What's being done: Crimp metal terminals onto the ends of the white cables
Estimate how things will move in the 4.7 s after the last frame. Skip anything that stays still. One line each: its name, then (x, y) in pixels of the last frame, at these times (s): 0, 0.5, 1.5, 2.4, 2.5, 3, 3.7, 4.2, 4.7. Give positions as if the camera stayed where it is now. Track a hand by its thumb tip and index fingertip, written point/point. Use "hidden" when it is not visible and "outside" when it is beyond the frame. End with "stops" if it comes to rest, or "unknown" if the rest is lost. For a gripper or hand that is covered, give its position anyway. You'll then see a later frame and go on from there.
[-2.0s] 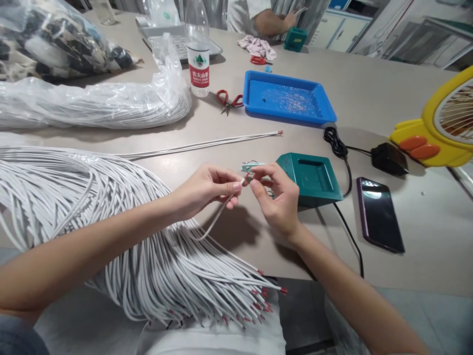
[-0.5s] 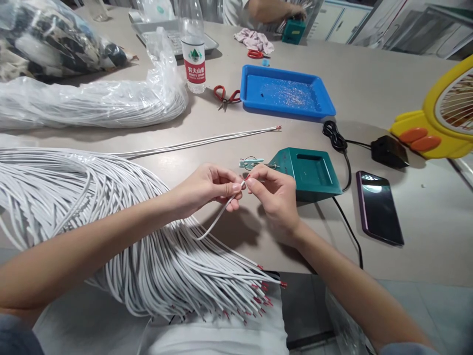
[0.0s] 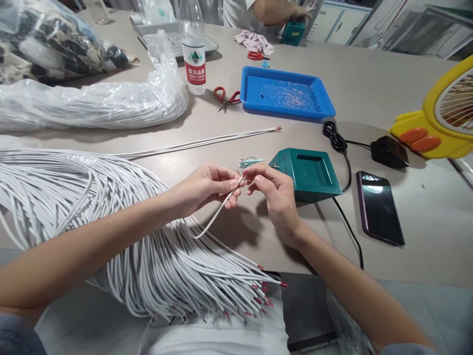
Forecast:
white cable: (214, 219) (219, 220) (211, 213) (224, 223) (212, 220) (221, 208) (221, 210) (221, 210) (215, 207)
left hand: (245, 186)/(243, 191) (247, 189)/(241, 192) (230, 185)/(234, 190) (241, 192)/(241, 198) (233, 185)/(239, 191) (235, 173)/(241, 162) (240, 175)/(241, 167) (237, 176)/(239, 167) (236, 164)/(239, 153)
right hand: (255, 176)/(245, 176) (245, 179)/(243, 185) (239, 187)/(247, 198) (246, 183)/(247, 189) (243, 181)/(246, 192) (259, 170)/(259, 164) (258, 172)/(261, 174) (266, 157)/(263, 153) (265, 155)/(259, 146)

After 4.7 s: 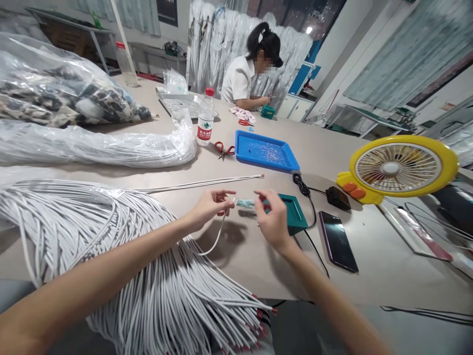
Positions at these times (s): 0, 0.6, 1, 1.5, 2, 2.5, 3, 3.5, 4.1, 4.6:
white cable: (219, 236) (221, 237) (222, 239) (217, 241) (210, 240) (213, 243) hidden hidden hidden hidden
white cable: hidden hidden hidden hidden hidden hidden hidden (203, 181) (205, 182) (262, 252)
left hand: (236, 203)/(237, 194) (242, 210)/(242, 201) (243, 214)/(238, 216) (241, 215)/(236, 221) (238, 214)/(235, 219) (242, 216)/(235, 223) (242, 250)/(248, 255) (198, 184)/(195, 189) (191, 184)/(196, 182) (254, 240)/(250, 248)
right hand: (255, 197)/(251, 190) (243, 207)/(239, 209) (242, 210)/(240, 211) (243, 216)/(240, 216) (249, 206)/(247, 209) (239, 213)/(238, 216) (255, 203)/(249, 212) (241, 211)/(235, 220) (237, 214)/(232, 224) (232, 216)/(229, 228)

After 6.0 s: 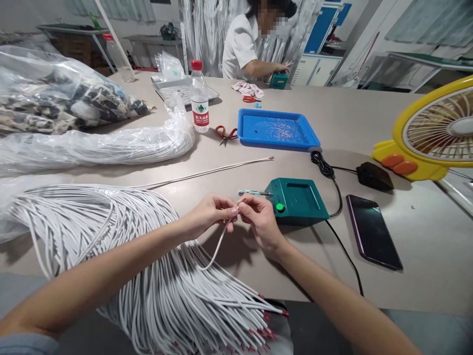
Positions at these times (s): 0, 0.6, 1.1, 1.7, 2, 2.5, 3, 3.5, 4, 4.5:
right hand: (238, 203)/(238, 210) (248, 202)/(247, 204) (242, 206)/(244, 193) (242, 206)/(242, 201) (251, 199)/(244, 196) (242, 202)/(244, 209) (248, 203)/(239, 194) (249, 202)/(240, 196) (247, 197)/(241, 197) (239, 203)/(241, 209)

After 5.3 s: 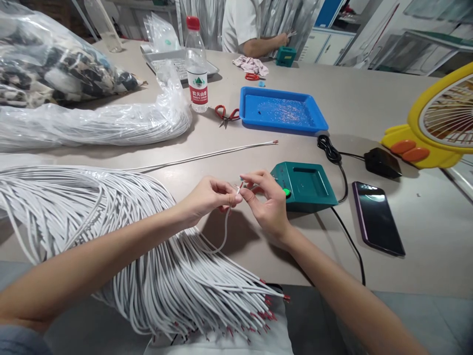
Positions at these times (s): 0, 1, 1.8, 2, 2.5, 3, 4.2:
white cable: (225, 232) (228, 231) (226, 232) (228, 234) (219, 230) (215, 232) (226, 222)
left hand: (247, 198)/(237, 204) (247, 197)/(241, 202) (247, 194)/(240, 208) (241, 195)/(240, 205) (239, 186)/(237, 195) (237, 194)/(233, 203) (236, 187)/(238, 176)
right hand: (242, 189)/(238, 177) (243, 187)/(243, 191) (243, 190)/(242, 193) (245, 194)/(245, 201) (250, 187)/(247, 180) (244, 192)/(235, 188) (260, 181)/(258, 181)

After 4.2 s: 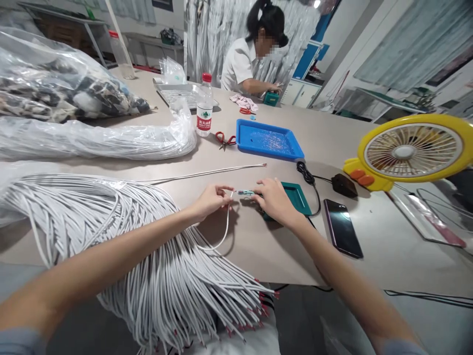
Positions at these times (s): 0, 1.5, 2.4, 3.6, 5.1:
white cable: hidden hidden hidden (206, 174) (230, 233)
left hand: (236, 199)/(237, 191) (234, 203)/(235, 195) (244, 204)/(240, 206) (197, 172)/(195, 173) (251, 205)/(246, 213)
right hand: (254, 195)/(252, 195) (257, 185)/(253, 185) (240, 197)/(240, 200) (248, 199)/(243, 206) (247, 198)/(246, 204)

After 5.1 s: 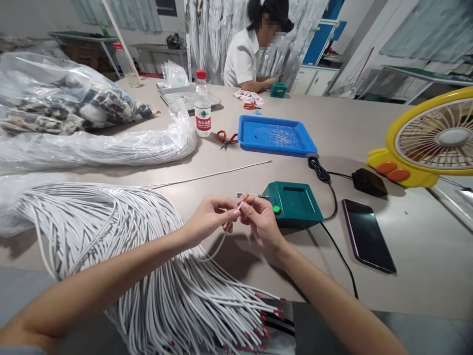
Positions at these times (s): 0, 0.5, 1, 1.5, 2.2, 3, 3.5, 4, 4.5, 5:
right hand: (240, 202)/(240, 209) (249, 201)/(249, 205) (241, 205)/(240, 212) (239, 205)/(238, 209) (239, 202)/(241, 211) (246, 200)/(242, 197) (242, 200)/(243, 206) (247, 199)/(239, 190) (240, 200)/(239, 202) (243, 199)/(240, 203)

